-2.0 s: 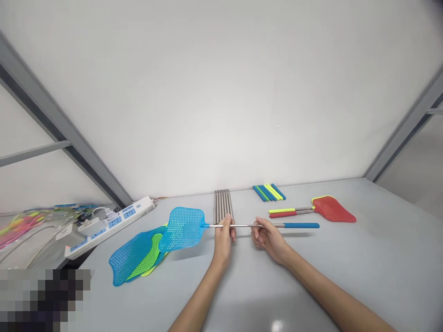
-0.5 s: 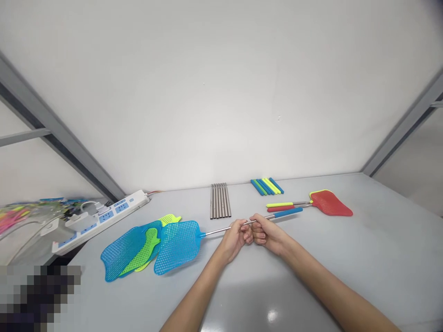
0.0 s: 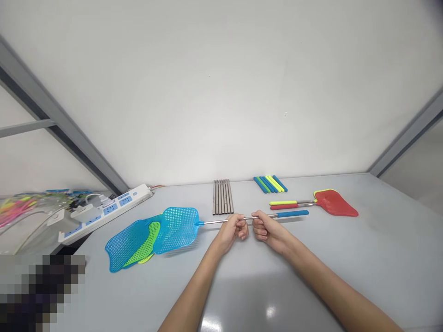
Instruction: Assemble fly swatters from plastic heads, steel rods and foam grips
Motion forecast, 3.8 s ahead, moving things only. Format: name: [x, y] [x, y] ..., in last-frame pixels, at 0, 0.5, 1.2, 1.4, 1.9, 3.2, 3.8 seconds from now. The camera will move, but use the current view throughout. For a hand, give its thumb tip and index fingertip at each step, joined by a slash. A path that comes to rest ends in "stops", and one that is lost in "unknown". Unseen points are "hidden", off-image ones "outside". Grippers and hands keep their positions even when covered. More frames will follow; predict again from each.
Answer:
left hand: [244, 215]/[238, 227] [241, 216]/[235, 228] [241, 217]/[239, 232] [246, 218]/[245, 235] [224, 208]/[244, 227] [247, 219]/[249, 237] [247, 219]/[245, 234]
right hand: [253, 214]/[262, 223] [253, 215]/[262, 224] [253, 216]/[263, 227] [250, 219]/[260, 231] stops

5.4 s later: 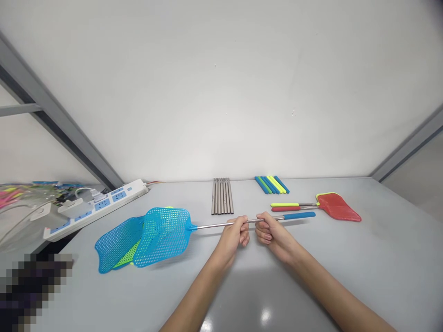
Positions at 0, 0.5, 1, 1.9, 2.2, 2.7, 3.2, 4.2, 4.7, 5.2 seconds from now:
blue fly swatter with telescopic steel rod and blue grip: [223, 225] [223, 223] [225, 221] [226, 220] [224, 226] [223, 229] [218, 231] [214, 231] [211, 229] [211, 227]
left hand: [249, 216]/[243, 231] [245, 215]/[240, 230] [242, 214]/[237, 228] [241, 213]/[236, 230] [249, 215]/[244, 238] [252, 221]/[247, 242] [250, 222]/[244, 238] [249, 223]/[244, 236] [247, 221]/[241, 235] [245, 220]/[238, 233]
right hand: [258, 215]/[269, 227] [260, 214]/[269, 225] [262, 213]/[271, 224] [262, 213]/[271, 228] [257, 217]/[266, 234] [256, 221]/[264, 238] [255, 221]/[263, 236] [257, 219]/[266, 230] [259, 217]/[269, 227] [260, 216]/[270, 225]

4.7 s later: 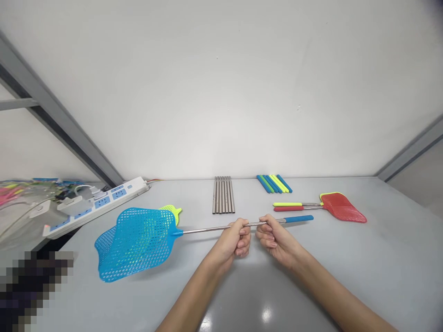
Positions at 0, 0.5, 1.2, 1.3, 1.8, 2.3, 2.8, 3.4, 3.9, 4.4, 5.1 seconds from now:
right hand: [261, 217]/[272, 227] [262, 216]/[272, 226] [264, 213]/[274, 224] [264, 213]/[274, 224] [264, 214]/[275, 225] [264, 215]/[274, 227] [264, 216]/[274, 228] [263, 216]/[272, 229] [261, 216]/[269, 231] [257, 220]/[264, 238] [256, 221]/[265, 239]

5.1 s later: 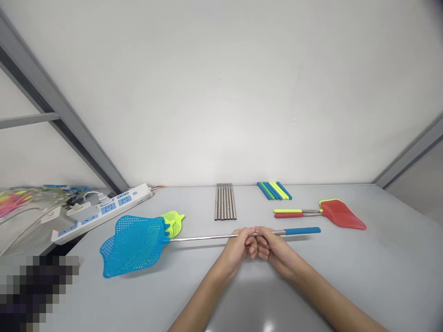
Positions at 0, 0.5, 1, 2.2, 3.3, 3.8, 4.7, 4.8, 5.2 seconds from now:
blue fly swatter with telescopic steel rod and blue grip: [213, 237] [210, 239] [208, 237] [210, 229] [211, 225] [210, 225] [203, 229] [201, 230] [200, 234]
left hand: [253, 228]/[251, 246] [254, 228]/[251, 245] [250, 226]/[243, 240] [242, 222]/[233, 235] [236, 220]/[227, 232] [234, 220]/[225, 231] [240, 222]/[234, 236] [245, 224]/[238, 239] [252, 228]/[254, 252]
right hand: [257, 227]/[266, 245] [258, 226]/[266, 241] [261, 224]/[273, 238] [264, 219]/[275, 231] [266, 218]/[276, 231] [267, 217]/[278, 231] [264, 218]/[272, 234] [261, 221]/[268, 239] [256, 228]/[260, 250]

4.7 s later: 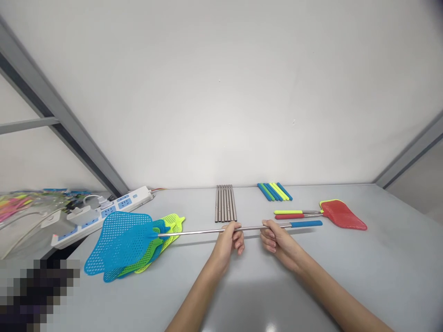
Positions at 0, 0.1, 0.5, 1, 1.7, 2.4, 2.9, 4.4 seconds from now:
blue fly swatter with telescopic steel rod and blue grip: [204, 231] [202, 232] [201, 237] [195, 239] [192, 240] [191, 239] [191, 237] [183, 238]
left hand: [241, 224]/[234, 238] [246, 226]/[239, 241] [253, 230]/[255, 254] [252, 231]/[246, 247] [250, 230]/[244, 245] [247, 229]/[241, 243] [246, 227]/[238, 242] [253, 223]/[257, 244]
right hand: [265, 220]/[273, 235] [262, 223]/[269, 240] [257, 230]/[262, 252] [258, 229]/[266, 239] [259, 226]/[269, 242] [260, 224]/[270, 236] [262, 223]/[271, 233] [262, 223]/[268, 245]

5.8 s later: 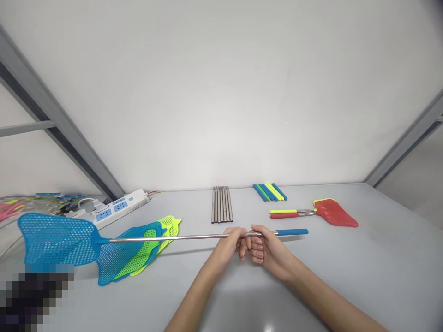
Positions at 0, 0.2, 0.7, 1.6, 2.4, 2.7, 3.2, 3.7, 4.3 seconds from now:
blue fly swatter with telescopic steel rod and blue grip: [170, 238] [169, 244] [183, 238] [190, 240] [194, 238] [196, 240] [198, 236] [195, 234] [194, 231]
left hand: [246, 230]/[250, 248] [247, 229]/[252, 248] [249, 226]/[251, 249] [248, 228]/[251, 246] [249, 229]/[257, 245] [250, 231]/[253, 248] [249, 230]/[245, 250] [244, 229]/[234, 244] [238, 227]/[227, 240]

